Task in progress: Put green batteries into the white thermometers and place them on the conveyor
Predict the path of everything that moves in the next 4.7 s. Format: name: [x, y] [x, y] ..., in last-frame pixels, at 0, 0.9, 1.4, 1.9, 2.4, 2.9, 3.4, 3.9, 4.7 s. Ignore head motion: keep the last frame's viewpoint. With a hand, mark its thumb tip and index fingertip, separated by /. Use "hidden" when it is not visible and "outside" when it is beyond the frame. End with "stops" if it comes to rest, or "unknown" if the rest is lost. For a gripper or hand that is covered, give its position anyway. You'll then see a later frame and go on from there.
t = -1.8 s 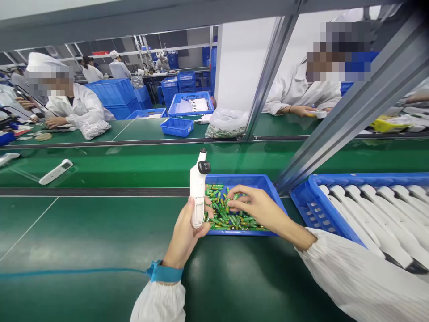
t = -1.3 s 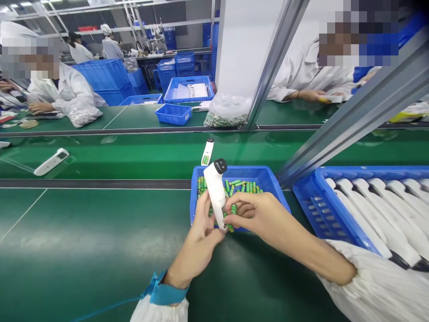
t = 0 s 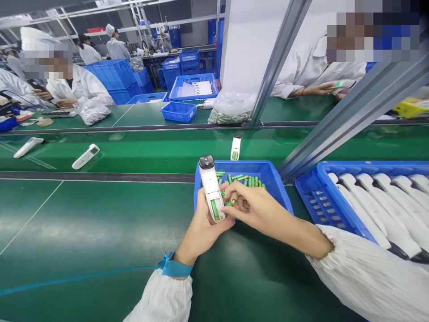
white thermometer: [212, 189] [207, 194] [208, 197] [167, 159] [163, 145] [178, 144] stops
white thermometer: [86, 157] [86, 157] [86, 157] [86, 157] [86, 157] [117, 148] [204, 153] [224, 153] [228, 156]
green battery: [214, 209] [220, 219] [219, 220] [166, 171] [159, 152] [175, 152] stops
green battery: [229, 203] [224, 216] [223, 217] [170, 171] [162, 153] [194, 149] stops
green battery: hidden hidden hidden hidden hidden hidden [234, 190] [237, 175] [231, 176]
left hand: [238, 217]/[222, 187] [225, 199]/[213, 185] [225, 203]/[213, 188] [175, 157]/[176, 163] [170, 148]/[166, 152] [134, 153]/[131, 153] [209, 152]/[221, 157] [241, 187]/[225, 157] [242, 187]/[228, 159]
right hand: [223, 208]/[226, 203] [223, 213]/[219, 206] [231, 187]/[231, 184] [245, 189]/[232, 184] [235, 197]/[231, 188] [233, 191]/[231, 186] [237, 194]/[235, 196] [236, 180]/[237, 178] [232, 182]/[229, 183]

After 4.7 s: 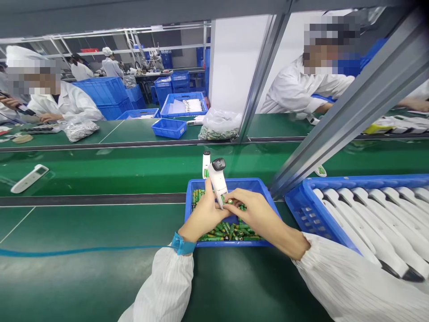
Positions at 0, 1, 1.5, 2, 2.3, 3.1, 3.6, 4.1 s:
white thermometer: [219, 182] [220, 189] [213, 183] [204, 175] [176, 169] [160, 167] stops
white thermometer: [30, 179] [30, 179] [30, 179] [30, 179] [30, 179] [30, 179] [88, 176] [99, 155]
green battery: [223, 199] [226, 212] [222, 204] [215, 194] [186, 181] [155, 175] stops
green battery: [240, 207] [229, 211] [225, 202] [217, 192] [189, 179] [157, 176] stops
green battery: hidden hidden hidden hidden hidden [233, 198] [231, 182] [236, 189]
left hand: [236, 209]/[220, 179] [236, 200]/[226, 180] [229, 193]/[214, 173] [219, 184]/[196, 164] [191, 174]/[172, 160] [142, 169]/[140, 169] [105, 175]/[99, 173] [116, 153]/[124, 161]
right hand: [225, 203]/[222, 204] [226, 204]/[229, 193] [241, 199]/[241, 195] [235, 219]/[228, 204] [234, 215]/[226, 209] [230, 200]/[224, 197] [229, 185]/[226, 183] [231, 180]/[229, 179]

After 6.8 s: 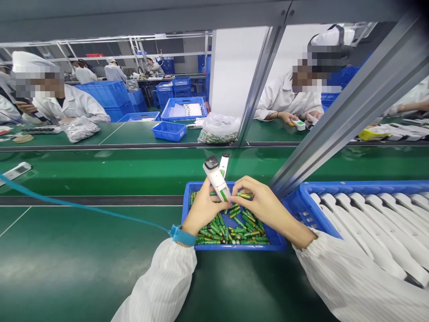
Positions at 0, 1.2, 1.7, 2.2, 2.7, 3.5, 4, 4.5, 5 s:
white thermometer: [217, 180] [219, 182] [218, 182] [211, 182] [212, 182] [148, 168] [146, 175] stops
white thermometer: [15, 174] [15, 174] [15, 174] [15, 174] [15, 174] [15, 174] [41, 181] [31, 188] [27, 164]
green battery: [223, 195] [225, 204] [223, 201] [221, 198] [223, 201] [144, 176] [136, 183] stops
green battery: [241, 196] [229, 202] [227, 199] [224, 196] [225, 199] [146, 177] [141, 184] stops
left hand: [238, 204]/[222, 176] [235, 191]/[228, 179] [232, 192]/[224, 178] [225, 191]/[213, 175] [225, 192]/[210, 177] [148, 169]/[148, 172] [96, 184]/[91, 181] [92, 186]/[85, 184] [118, 168]/[122, 168]
right hand: [230, 196]/[232, 197] [229, 199]/[225, 182] [228, 198]/[225, 185] [235, 217]/[228, 203] [232, 217]/[232, 213] [231, 212]/[225, 213] [229, 215]/[225, 218] unknown

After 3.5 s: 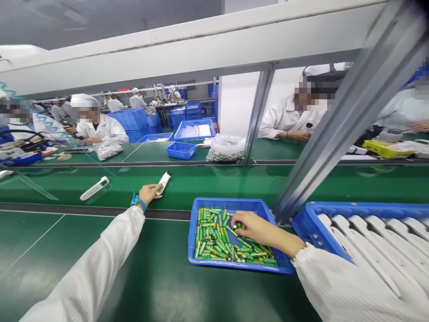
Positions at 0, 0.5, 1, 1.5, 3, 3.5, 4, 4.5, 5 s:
white thermometer: [95, 188] [96, 190] [99, 194] [126, 180] [191, 198] [199, 195] [210, 196] [209, 193] [217, 196]
green battery: [237, 226] [239, 228] [237, 227] [235, 226] hidden [230, 216] [231, 216] [225, 211] hidden
green battery: hidden hidden hidden hidden hidden hidden [237, 217] [244, 208] [234, 214]
left hand: [162, 184]/[162, 186] [119, 196]/[115, 192] [115, 197]/[109, 195] [138, 182]/[141, 182] [223, 200]/[225, 197] [230, 219]/[220, 189] [240, 231]/[229, 200] [237, 221]/[225, 196] [240, 222]/[235, 202]

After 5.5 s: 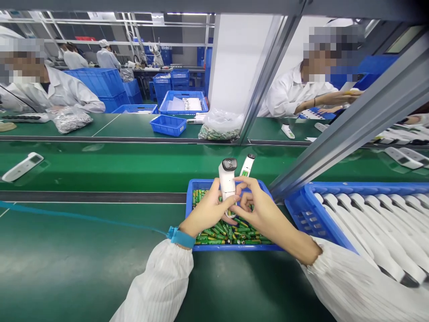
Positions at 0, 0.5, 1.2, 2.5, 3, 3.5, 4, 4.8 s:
white thermometer: [228, 184] [229, 181] [211, 177] [190, 159] [171, 166] stops
white thermometer: [22, 167] [22, 167] [22, 167] [22, 167] [22, 167] [86, 171] [80, 165] [217, 176]
green battery: hidden hidden [219, 189] [194, 172] [167, 174] stops
green battery: hidden hidden [222, 187] [197, 171] [170, 174] stops
green battery: hidden hidden hidden hidden [222, 197] [221, 197] [223, 194] [229, 189]
left hand: [241, 196]/[235, 182] [237, 195]/[232, 181] [229, 192]/[211, 175] [195, 166]/[193, 161] [147, 163]/[142, 162] [100, 174]/[88, 167] [119, 159]/[118, 161] [214, 166]/[216, 167]
right hand: [230, 202]/[231, 183] [231, 202]/[232, 180] [233, 215]/[231, 209] [222, 207]/[230, 212] [220, 206]/[225, 205] [220, 205]/[220, 199] [223, 203]/[218, 192] [228, 213]/[226, 216]

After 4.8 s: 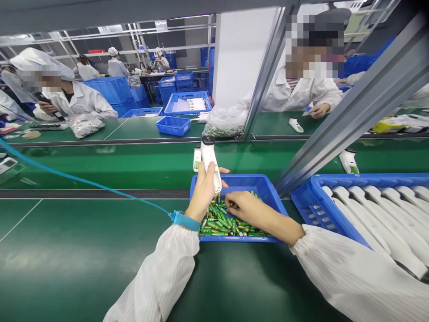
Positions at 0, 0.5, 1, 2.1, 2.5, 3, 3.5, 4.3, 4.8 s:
white thermometer: [211, 165] [212, 155] [225, 164] [232, 172] [226, 173] [218, 168] [219, 168] [218, 169] [207, 166]
green battery: [231, 184] [235, 180] [234, 181] [239, 195] [233, 195] [227, 186] [228, 186] [225, 185] [213, 178]
green battery: hidden hidden hidden [242, 194] [236, 193] [229, 184] [230, 184] [227, 183] [216, 175]
left hand: [214, 160]/[217, 162] [218, 163]/[215, 157] [246, 196]/[225, 169] [245, 185]/[235, 170] [239, 179]/[226, 171] [232, 174]/[217, 166] [232, 178]/[217, 166] [227, 175]/[215, 165] [210, 162]/[207, 161]
right hand: [231, 208]/[229, 210] [236, 184]/[237, 178] [232, 185]/[235, 182] [238, 185]/[236, 185] [237, 186]/[235, 174] [240, 199]/[233, 196] [232, 210]/[231, 198] [232, 195]/[231, 200] [236, 185]/[234, 183]

